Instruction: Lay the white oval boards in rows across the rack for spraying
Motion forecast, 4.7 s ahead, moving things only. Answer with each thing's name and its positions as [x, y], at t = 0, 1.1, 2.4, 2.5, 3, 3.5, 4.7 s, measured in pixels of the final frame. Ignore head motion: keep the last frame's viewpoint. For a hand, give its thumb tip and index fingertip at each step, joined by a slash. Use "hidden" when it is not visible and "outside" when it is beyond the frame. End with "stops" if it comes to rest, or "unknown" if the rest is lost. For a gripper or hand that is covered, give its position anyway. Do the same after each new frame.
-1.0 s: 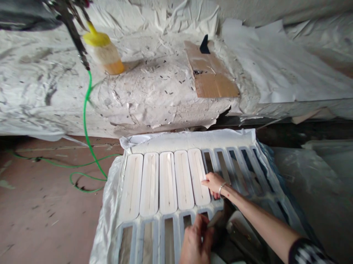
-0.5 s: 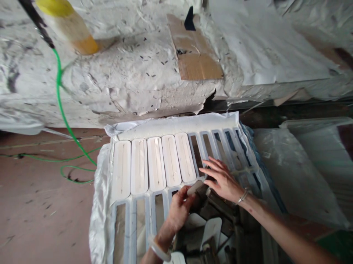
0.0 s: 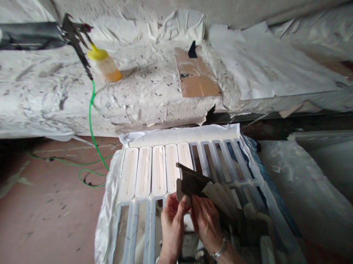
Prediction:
white oval board with olive fabric: [183, 191] [217, 162] [200, 165] [200, 165] [199, 163] stops
left hand: [184, 199]/[184, 197] [205, 206]/[204, 192] [205, 197]/[205, 190] [201, 187]/[204, 190] [193, 180]/[196, 168] [194, 181]/[197, 169] [197, 183]/[196, 166]
right hand: [195, 208]/[190, 197] [220, 151]/[221, 157] [203, 156]/[204, 162] [203, 156]/[204, 162] [202, 156]/[203, 161] [206, 163]/[209, 167] [203, 166]/[205, 166]

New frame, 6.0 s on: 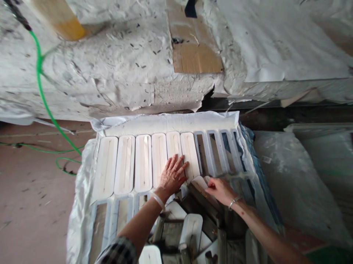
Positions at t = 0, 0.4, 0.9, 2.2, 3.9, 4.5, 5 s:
white oval board with olive fabric: [204, 189] [211, 210] [237, 183] [224, 155] hidden [204, 155] [203, 153]
left hand: [185, 177]/[188, 163] [187, 177]/[192, 172] [192, 174]/[196, 171] [213, 193]/[210, 183] [211, 178]/[213, 185] [199, 175]/[205, 162] [200, 175]/[205, 163]
right hand: [208, 186]/[209, 187] [218, 213]/[216, 217] [242, 163]/[243, 165] [225, 138]/[227, 140] unknown

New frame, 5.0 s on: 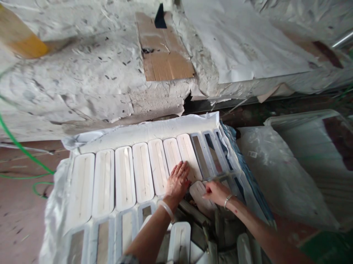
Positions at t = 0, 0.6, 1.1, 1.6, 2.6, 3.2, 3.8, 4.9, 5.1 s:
white oval board with olive fabric: [202, 198] [203, 211] [212, 216] [234, 160] [227, 155] [221, 155] [209, 155] [207, 153] [210, 152]
left hand: [186, 181]/[189, 168] [189, 184]/[190, 168] [196, 189]/[192, 168] [194, 180]/[194, 169] [194, 166]/[196, 159] [196, 162]/[196, 152] [197, 157]/[196, 147] [200, 162]/[199, 149] [200, 164]/[198, 149]
right hand: [205, 195]/[208, 195] [209, 213]/[214, 216] [223, 211]/[230, 222] [233, 140]/[239, 147] [225, 136]/[230, 143] [216, 137]/[222, 142] [205, 140]/[208, 143] [207, 164]/[211, 166] [215, 195]/[220, 191]

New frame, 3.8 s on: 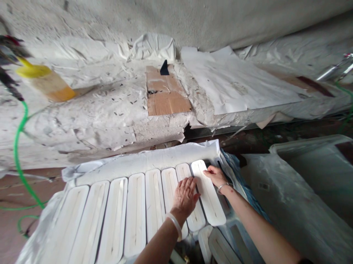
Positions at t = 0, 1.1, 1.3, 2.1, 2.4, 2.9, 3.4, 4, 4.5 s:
white oval board with olive fabric: [222, 248] [222, 248] [230, 259] [253, 234] [264, 203] [243, 183] [225, 187] [225, 186] [223, 185]
left hand: [196, 192]/[196, 180] [200, 199]/[199, 182] [201, 201]/[198, 182] [202, 205]/[204, 186] [204, 204]/[205, 186] [205, 201]/[208, 188] [207, 194]/[210, 182] [210, 193]/[213, 180] [210, 193]/[212, 180]
right hand: [204, 171]/[209, 175] [209, 201]/[214, 204] [222, 248]/[227, 243] [245, 229]/[244, 230] [252, 189]/[249, 187] [230, 173]/[236, 177] [218, 176]/[222, 180] [215, 176]/[216, 178] [215, 176]/[222, 180]

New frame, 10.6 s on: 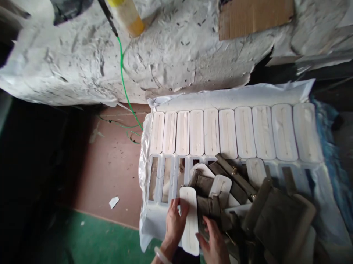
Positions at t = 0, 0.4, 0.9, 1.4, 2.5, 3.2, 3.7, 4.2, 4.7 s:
white oval board with olive fabric: [189, 220] [182, 229] [167, 263] [174, 213] [166, 172] [165, 176] [160, 177] [159, 173] [158, 177]
left hand: [185, 207]/[184, 206] [177, 213]/[177, 215] [166, 256]/[177, 257] [132, 206]/[140, 200] [140, 194]/[144, 195] [138, 193]/[144, 196] [139, 176]/[144, 171] [143, 177]/[147, 169] [146, 176]/[150, 168]
right hand: [200, 231]/[202, 218] [193, 241]/[195, 223] unknown

